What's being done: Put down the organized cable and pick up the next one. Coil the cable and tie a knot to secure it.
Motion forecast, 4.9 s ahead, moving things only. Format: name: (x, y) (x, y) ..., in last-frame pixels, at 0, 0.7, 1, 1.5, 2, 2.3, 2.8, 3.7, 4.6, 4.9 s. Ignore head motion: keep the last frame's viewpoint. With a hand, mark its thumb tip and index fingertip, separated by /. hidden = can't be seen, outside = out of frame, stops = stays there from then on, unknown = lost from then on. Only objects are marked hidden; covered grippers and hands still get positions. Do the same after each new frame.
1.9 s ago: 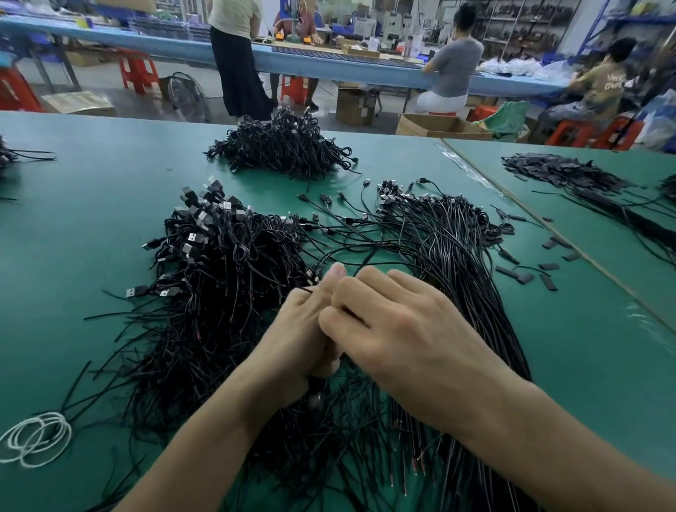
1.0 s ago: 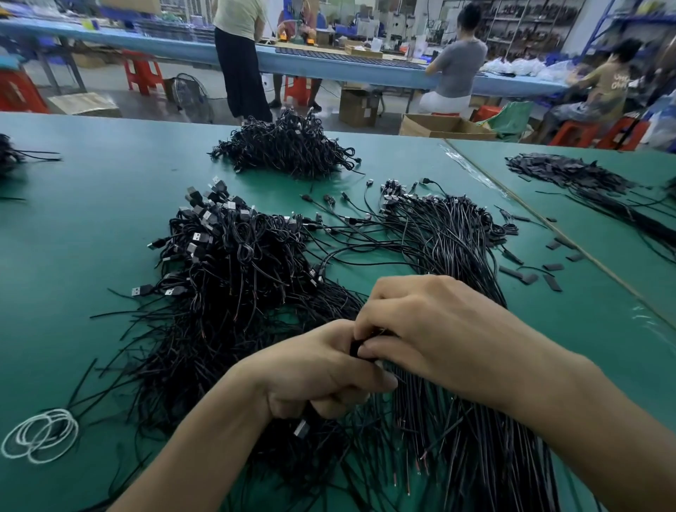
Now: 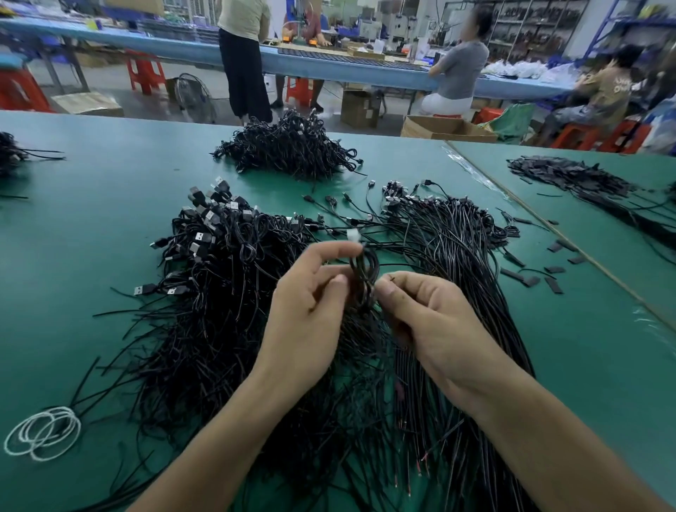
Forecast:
black USB cable: (364, 280) (357, 287) (358, 295) (366, 299) (269, 228) hidden hidden hidden hidden hidden
black USB cable: hidden hidden hidden hidden hidden hidden (414, 325) (370, 258) (381, 300) (351, 315)
left hand: (348, 269)/(365, 249) (357, 284)/(381, 295) (340, 242)/(367, 262) (381, 322)/(359, 297) (253, 241)/(266, 197) (239, 233)/(252, 177) (365, 302)/(401, 286) (336, 229)/(298, 272) (386, 279)/(367, 347) (347, 255)/(376, 269)
right hand: (372, 281)/(369, 301) (367, 284)/(367, 298) (362, 299)/(364, 319) (377, 283)/(373, 299) (430, 322)/(429, 318) (409, 331)/(432, 333) (406, 299)/(406, 321) (525, 337)/(515, 346) (389, 281)/(383, 299) (366, 335)/(362, 357)

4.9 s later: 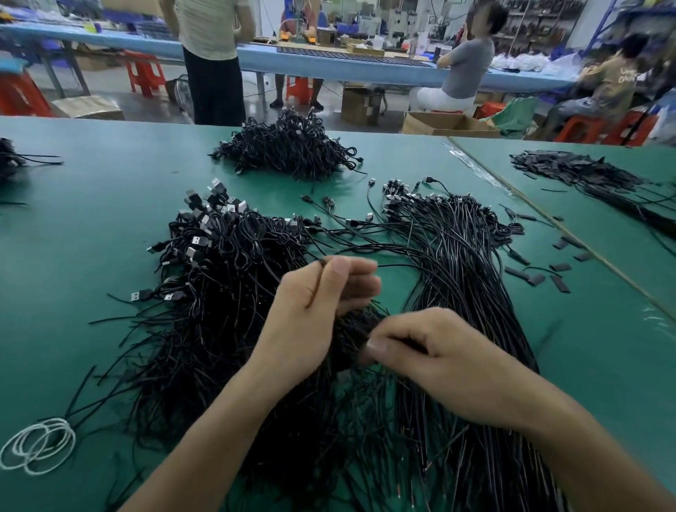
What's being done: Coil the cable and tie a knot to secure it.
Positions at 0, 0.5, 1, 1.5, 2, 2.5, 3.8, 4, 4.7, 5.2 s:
black USB cable: (349, 322) (329, 306) (366, 344) (332, 310) (344, 356) (367, 339) (349, 306) (356, 316) (330, 290) (338, 343)
black twist tie: hidden hidden hidden hidden hidden hidden hidden (320, 294) (340, 298) hidden
left hand: (343, 260)/(374, 274) (341, 243)/(347, 298) (387, 278)/(373, 362) (324, 245)/(363, 244) (388, 284)/(354, 357) (380, 284)/(381, 322) (350, 265)/(367, 316) (360, 272)/(392, 282) (311, 241)/(370, 293) (364, 274)/(346, 342)
right hand: (364, 342)/(361, 366) (370, 308)/(362, 338) (381, 312)/(396, 316) (342, 360)/(334, 373) (382, 321)/(385, 317) (377, 310)/(376, 311) (384, 278)/(385, 285) (363, 305)/(345, 298) (356, 319)/(348, 316) (349, 323)/(351, 331)

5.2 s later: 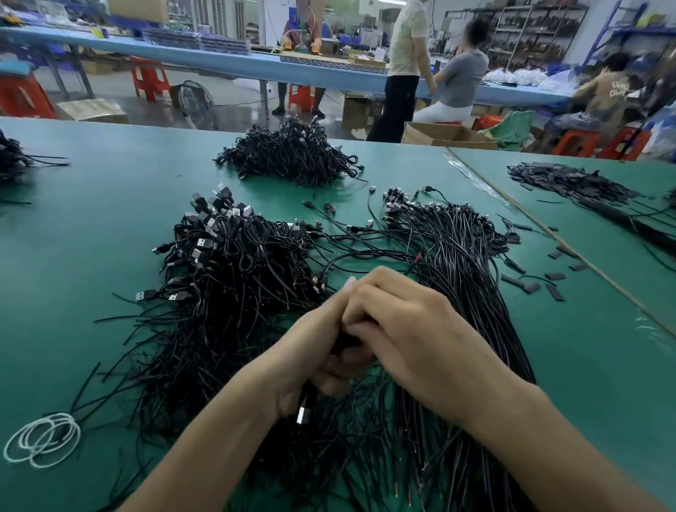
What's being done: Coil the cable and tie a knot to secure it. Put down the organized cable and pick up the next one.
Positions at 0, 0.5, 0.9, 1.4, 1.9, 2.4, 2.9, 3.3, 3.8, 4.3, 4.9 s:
black USB cable: (340, 343) (361, 360) (360, 361) (340, 349) (349, 301) (371, 271) (360, 309) (378, 282) (348, 317) (369, 317) (373, 302)
black twist tie: hidden hidden hidden (373, 313) (358, 300) (377, 287) (366, 305) (382, 282) (350, 312) (362, 309) (373, 306)
left hand: (366, 277)/(347, 342) (396, 400)/(389, 381) (395, 385)/(398, 377) (375, 327)/(393, 311) (326, 254)/(378, 278) (398, 308)/(366, 268) (337, 305)/(362, 245) (394, 316)/(370, 265) (340, 297)/(365, 257) (385, 302)/(387, 275) (375, 316)/(375, 316)
right hand: (351, 323)/(352, 331) (353, 343)/(348, 339) (350, 339)/(356, 339) (376, 303)/(380, 312) (368, 297)/(367, 321) (376, 287)/(379, 305) (367, 302)/(367, 320) (385, 278)/(387, 294) (351, 314)/(359, 337) (376, 297)/(366, 301) (378, 293)/(374, 307)

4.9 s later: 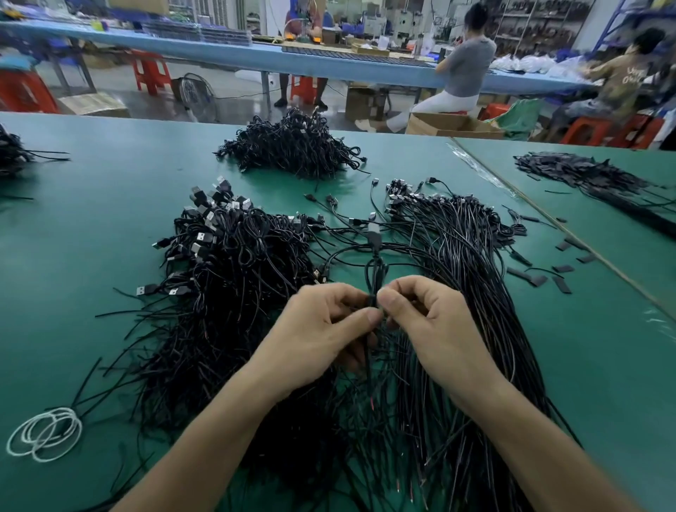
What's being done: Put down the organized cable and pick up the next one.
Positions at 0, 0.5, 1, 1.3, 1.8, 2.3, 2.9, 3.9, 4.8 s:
black USB cable: (374, 296) (243, 226) hidden hidden hidden hidden hidden hidden hidden
black USB cable: hidden hidden (428, 286) (368, 295) (370, 273) (373, 282) (361, 321) (322, 304) (361, 346)
left hand: (376, 310)/(376, 310) (260, 217)/(232, 205) (379, 297)/(386, 253) (342, 249)/(335, 276) (345, 272)/(312, 303) (386, 282)/(356, 351) (376, 272)/(374, 360) (320, 233)/(375, 260) (377, 289)/(350, 355)
right hand: (379, 286)/(374, 300) (461, 320)/(464, 299) (434, 286)/(426, 285) (390, 297)/(404, 314) (400, 309)/(410, 249) (386, 263)/(375, 281) (378, 289)/(386, 293) (344, 313)/(352, 351) (371, 316)/(379, 319)

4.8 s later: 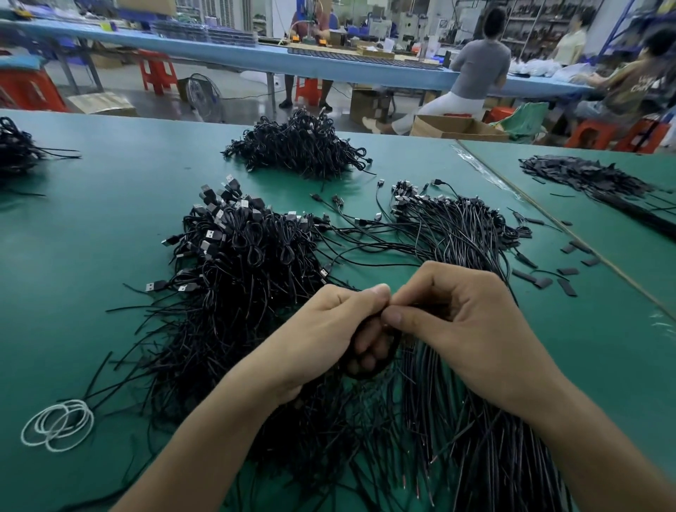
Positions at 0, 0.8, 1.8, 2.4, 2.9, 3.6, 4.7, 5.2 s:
black USB cable: (372, 343) (323, 280) (358, 317) (341, 291) (342, 286) (349, 337) (364, 352) (387, 273)
black twist tie: hidden hidden (383, 285) (328, 282) (323, 285) hidden hidden (388, 281)
left hand: (387, 288)/(361, 352) (327, 245)/(322, 295) (375, 285)/(393, 298) (328, 249)/(386, 262) (324, 233)/(379, 275) (382, 286)/(360, 350) (389, 384)/(389, 375) (393, 303)/(379, 276)
right hand: (382, 314)/(390, 317) (366, 361)/(386, 367) (389, 290)/(372, 292) (364, 298)/(363, 292) (357, 311)/(344, 304) (358, 343)/(365, 347) (367, 344)/(368, 343) (391, 277)/(415, 283)

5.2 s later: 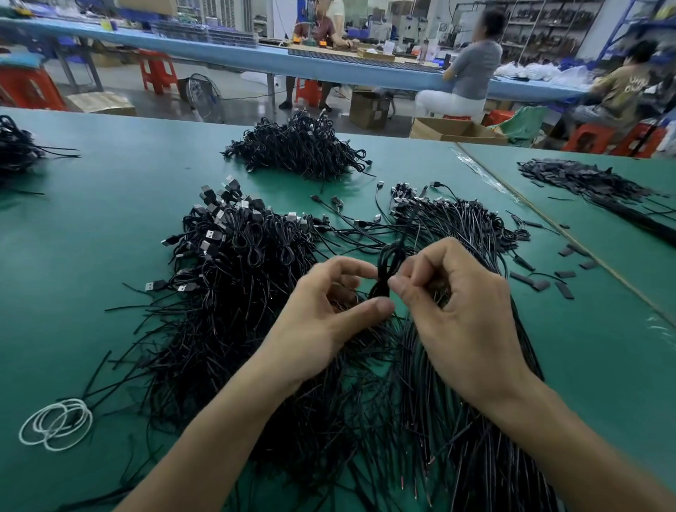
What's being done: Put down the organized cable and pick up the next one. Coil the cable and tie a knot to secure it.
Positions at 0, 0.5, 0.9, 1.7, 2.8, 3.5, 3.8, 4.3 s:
black USB cable: (387, 274) (363, 286) (380, 279) (372, 316) (237, 222) hidden hidden hidden
black twist tie: (388, 282) (362, 301) (384, 278) (378, 292) hidden hidden hidden hidden
left hand: (392, 304)/(379, 277) (326, 251)/(358, 221) (399, 302)/(368, 277) (402, 307)/(365, 276) (251, 211)/(232, 206) (344, 246)/(332, 260) (331, 222)/(313, 259) (368, 278)/(334, 318)
right hand: (391, 278)/(414, 285) (364, 300)/(408, 303) (387, 279)/(432, 285) (379, 294)/(428, 302) (462, 334)/(461, 317) (426, 261)/(430, 279) (459, 293)/(464, 304) (408, 265)/(399, 277)

